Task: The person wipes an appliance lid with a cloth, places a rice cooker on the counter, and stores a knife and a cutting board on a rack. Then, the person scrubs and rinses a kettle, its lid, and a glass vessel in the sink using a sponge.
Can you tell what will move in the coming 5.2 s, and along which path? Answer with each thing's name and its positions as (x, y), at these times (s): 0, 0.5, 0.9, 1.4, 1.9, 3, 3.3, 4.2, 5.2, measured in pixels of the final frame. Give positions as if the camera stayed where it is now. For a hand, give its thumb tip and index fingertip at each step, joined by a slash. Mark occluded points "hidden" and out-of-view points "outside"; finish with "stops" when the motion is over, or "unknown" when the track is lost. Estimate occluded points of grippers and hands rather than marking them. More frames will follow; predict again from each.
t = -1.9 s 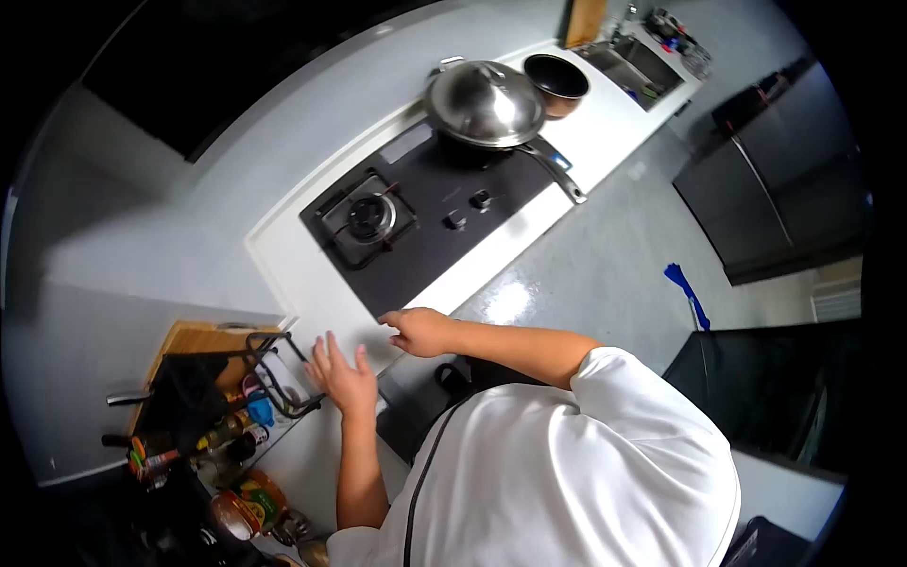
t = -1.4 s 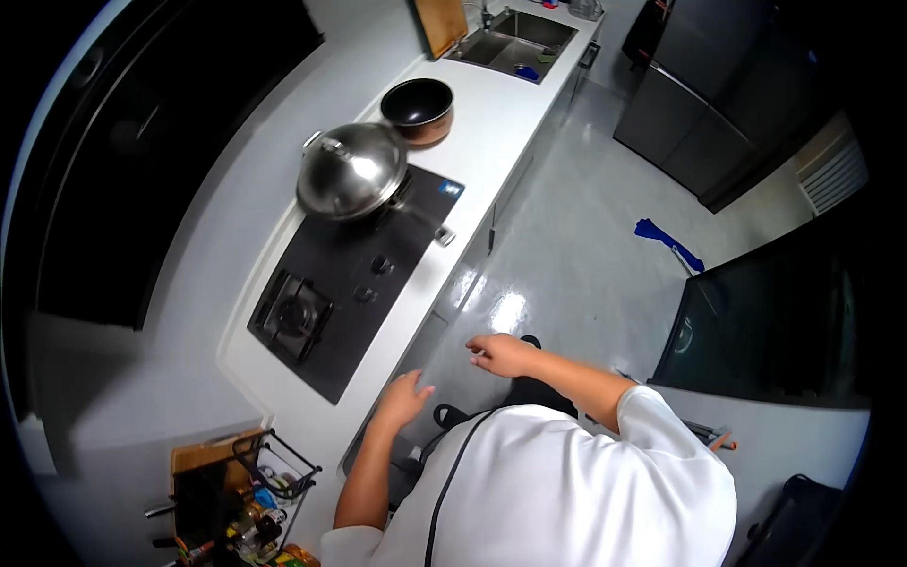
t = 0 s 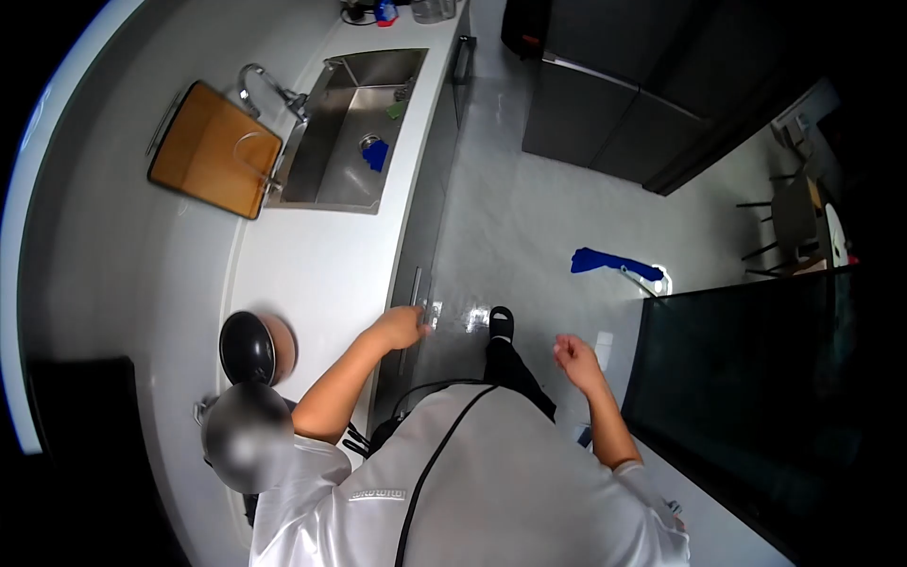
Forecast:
glass kettle with handle: (432, 9) (432, 9) (432, 9) (432, 9) (430, 5) (347, 110) (346, 186) (420, 457) (332, 281)
round glass kettle lid: hidden outside outside outside outside (330, 97) (323, 173) (411, 489) (308, 281)
left hand: (430, 331)/(421, 315) (414, 228)/(403, 220) (401, 136)/(394, 134) (399, 86)/(389, 95) (404, 66)/(391, 77) (352, 102)/(316, 112) (360, 168)/(336, 199) (462, 481)/(451, 510) (327, 307)/(302, 322)
right hand: (555, 347)/(556, 343) (473, 165)/(472, 159) (469, 103)/(472, 97) (446, 4)/outside (445, 4)/(446, 5) (366, 76)/(365, 75) (355, 146)/(351, 149) (398, 416)/(399, 427) (350, 247)/(345, 249)

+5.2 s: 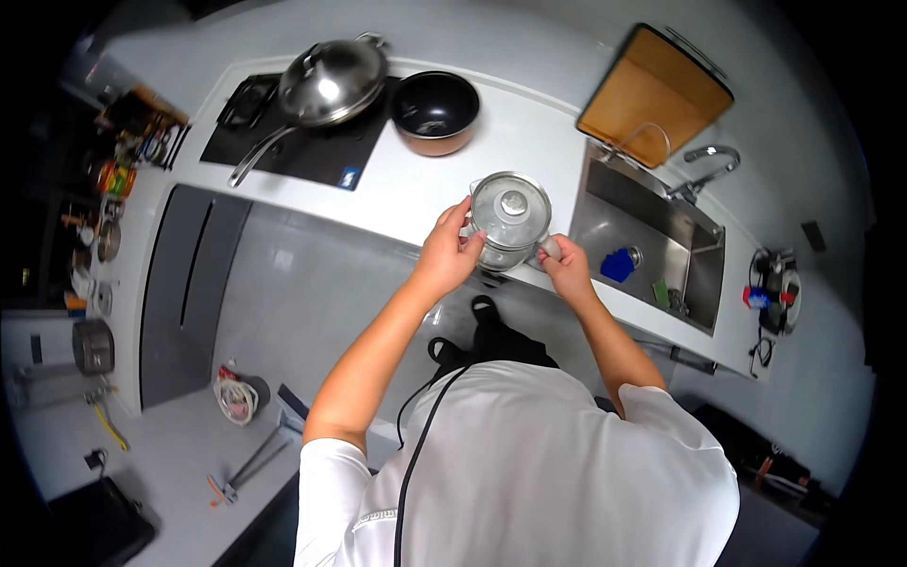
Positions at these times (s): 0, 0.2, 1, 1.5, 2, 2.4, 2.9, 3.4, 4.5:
glass kettle with handle: (506, 225) (539, 222) (564, 204) (561, 204) stops
round glass kettle lid: (512, 207) (558, 206) (619, 184) (615, 188) (650, 149) (682, 232) (696, 258) (672, 237) (657, 257)
left hand: (481, 233)/(467, 197) (522, 224)/(512, 187) (595, 201)/(582, 179) (591, 197)/(581, 182) (618, 153)/(612, 134) (661, 242)/(669, 224) (671, 253)/(667, 255) (648, 237)/(646, 239) (639, 255)/(636, 258)
right hand: (539, 254)/(537, 248) (563, 256)/(563, 247) (586, 233)/(592, 238) (583, 233)/(588, 239) (583, 232)/(588, 237) (667, 239)/(657, 232) (688, 258)/(679, 258) (725, 181)/(731, 169) (669, 287)/(669, 282)

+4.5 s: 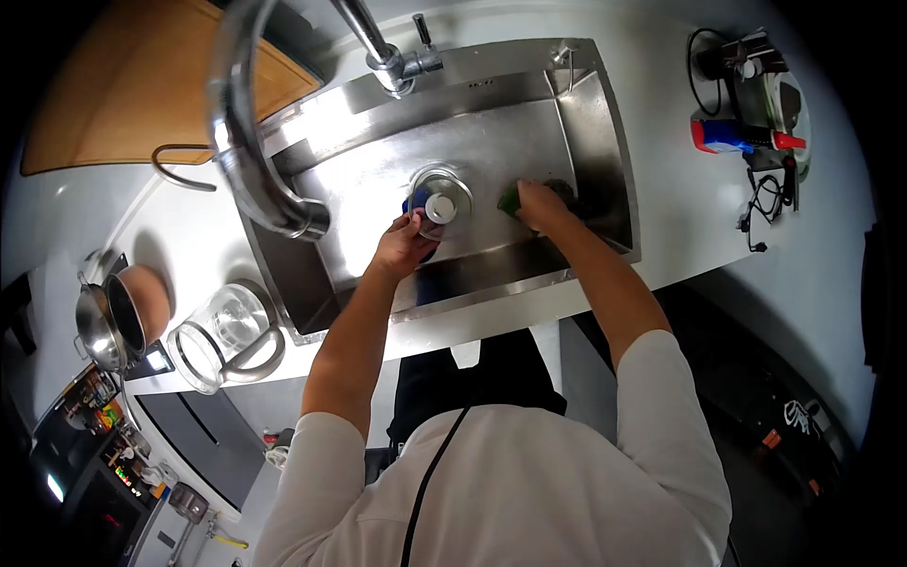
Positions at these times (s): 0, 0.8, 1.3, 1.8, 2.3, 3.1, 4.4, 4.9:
round glass kettle lid: (439, 207) (437, 227) (453, 229) (458, 228) (487, 215) (487, 215) (491, 191) (470, 218)
green scouring sponge: (512, 203) (516, 207) (526, 199) (518, 191) (551, 117) (552, 111) (518, 178) (459, 169)
left hand: (417, 214)/(425, 210) (412, 224)/(417, 226) (433, 231)/(433, 228) (435, 234)/(424, 224) (544, 68)/(571, 41) (551, 65)/(567, 45) (471, 188)/(474, 189) (445, 198)/(468, 191)
right hand: (524, 203)/(524, 190) (514, 204)/(520, 191) (527, 188)/(528, 187) (527, 178)/(523, 176) (579, 117)/(567, 104) (580, 110)/(567, 96) (522, 172)/(514, 169) (481, 209)/(482, 168)

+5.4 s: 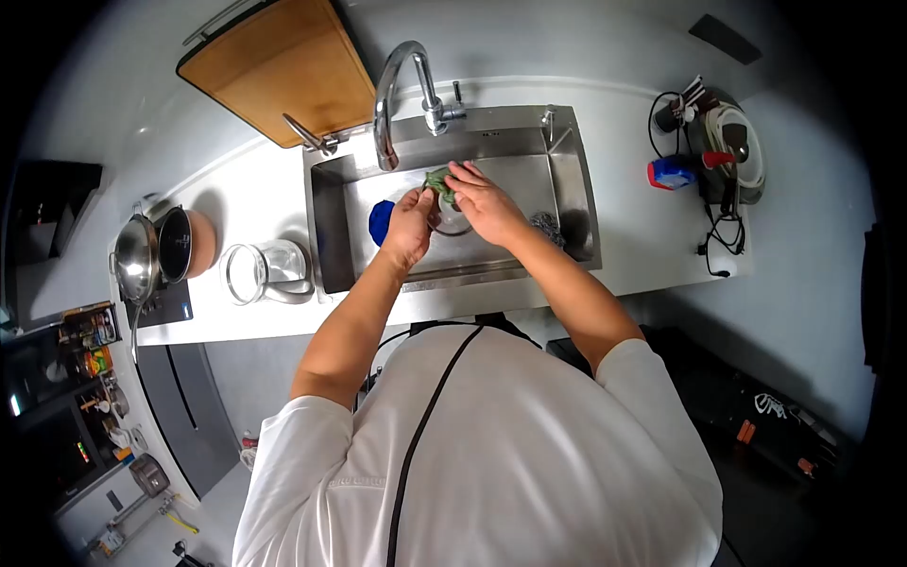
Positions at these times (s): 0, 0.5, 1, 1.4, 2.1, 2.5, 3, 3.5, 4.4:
round glass kettle lid: (449, 207) (426, 207) (422, 214) (417, 201) (417, 186) (417, 180) (423, 178) (438, 193) (428, 166)
green scouring sponge: (439, 183) (434, 189) (404, 184) (422, 177) (422, 156) (434, 168) (443, 155) (435, 158) (441, 173)
left hand: (427, 191)/(438, 191) (407, 191)/(418, 194) (394, 188)/(410, 193) (380, 182)/(401, 191) (381, 173)/(406, 179) (380, 179)/(405, 177) (382, 176)/(407, 171) (401, 169)/(429, 171) (392, 172)/(411, 161)
right hand: (459, 198)/(450, 181) (447, 189)/(439, 183) (419, 190)/(412, 184) (433, 181)/(427, 174) (428, 173)/(426, 167) (440, 183)/(441, 178) (441, 176)/(445, 172) (444, 165)/(443, 161) (443, 179)/(449, 177)

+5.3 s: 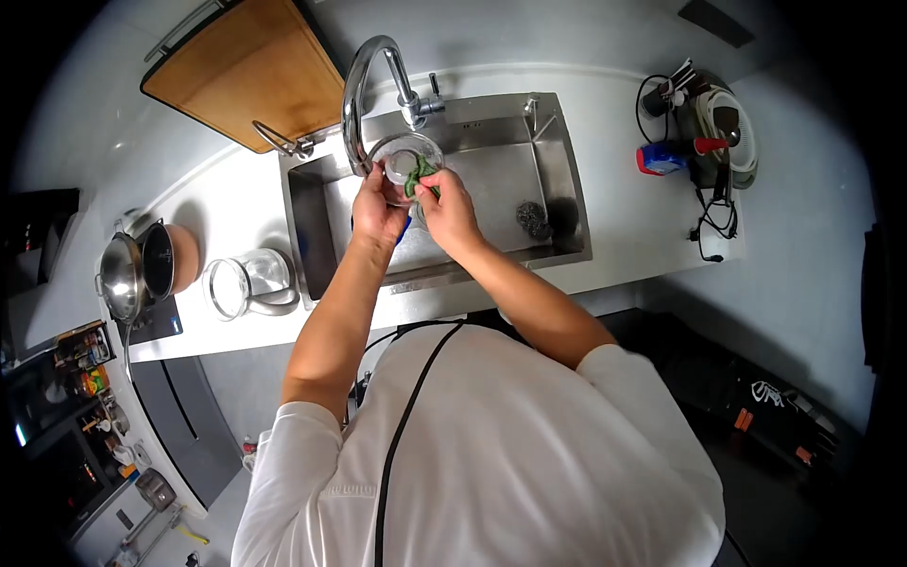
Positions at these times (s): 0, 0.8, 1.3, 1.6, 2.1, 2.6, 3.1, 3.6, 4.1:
round glass kettle lid: (405, 166) (416, 176) (407, 163) (417, 172) (407, 165) (409, 166) (403, 165) (422, 191) (423, 179)
green scouring sponge: (419, 174) (428, 141) (431, 151) (442, 148) (415, 157) (416, 158) (407, 163) (428, 159) (458, 168)
left hand: (373, 166)/(390, 155) (382, 173)/(406, 167) (381, 165)/(399, 156) (385, 168)/(406, 159) (386, 166)/(396, 154) (391, 158)/(398, 153) (387, 159)/(397, 154) (396, 172)/(419, 177) (404, 179)/(417, 175)
right hand: (423, 178)/(430, 174) (433, 145)/(440, 143) (430, 159)/(440, 157) (441, 157)/(448, 156) (426, 156)/(428, 150) (420, 163)/(428, 156) (406, 173)/(418, 165) (429, 168)/(434, 167) (451, 169)/(453, 172)

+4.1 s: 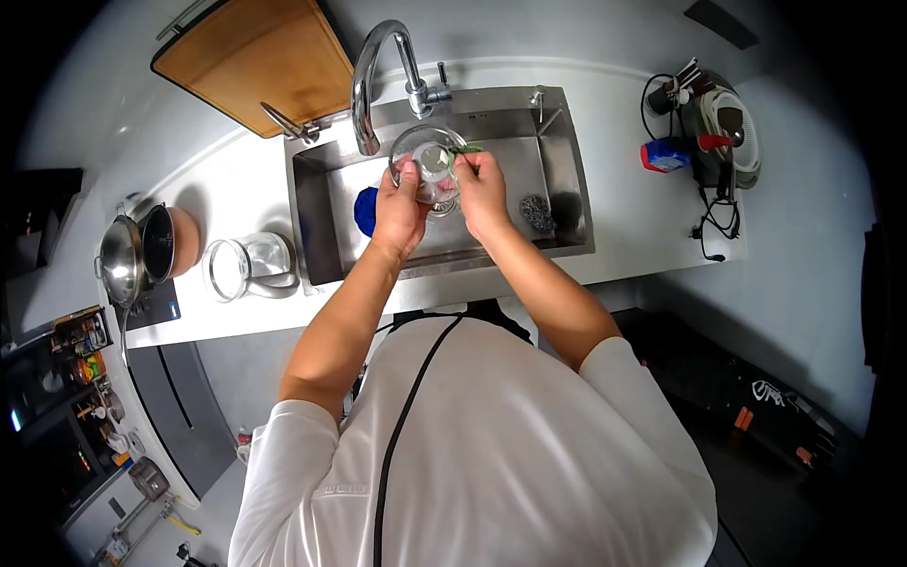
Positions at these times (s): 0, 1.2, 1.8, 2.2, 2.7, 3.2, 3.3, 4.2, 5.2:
round glass kettle lid: (429, 162) (424, 187) (440, 183) (437, 195) (443, 173) (439, 193) (444, 207) (424, 201) (406, 182)
green scouring sponge: (465, 153) (446, 151) (448, 142) (438, 154) (473, 146) (455, 158) (434, 164) (446, 180) (455, 183)
left hand: (410, 161)/(424, 158) (385, 152)/(409, 174) (403, 158)/(420, 175) (405, 154)/(415, 178) (406, 167)/(421, 181) (418, 162)/(416, 182) (423, 168)/(420, 187) (368, 164)/(398, 193) (382, 188)/(391, 169)
right hand: (457, 154)/(459, 158) (436, 163)/(442, 159) (447, 149)/(443, 140) (439, 162)/(435, 151) (472, 152)/(468, 148) (449, 163)/(444, 152) (442, 167)/(437, 155) (442, 184)/(443, 169) (465, 186)/(454, 164)

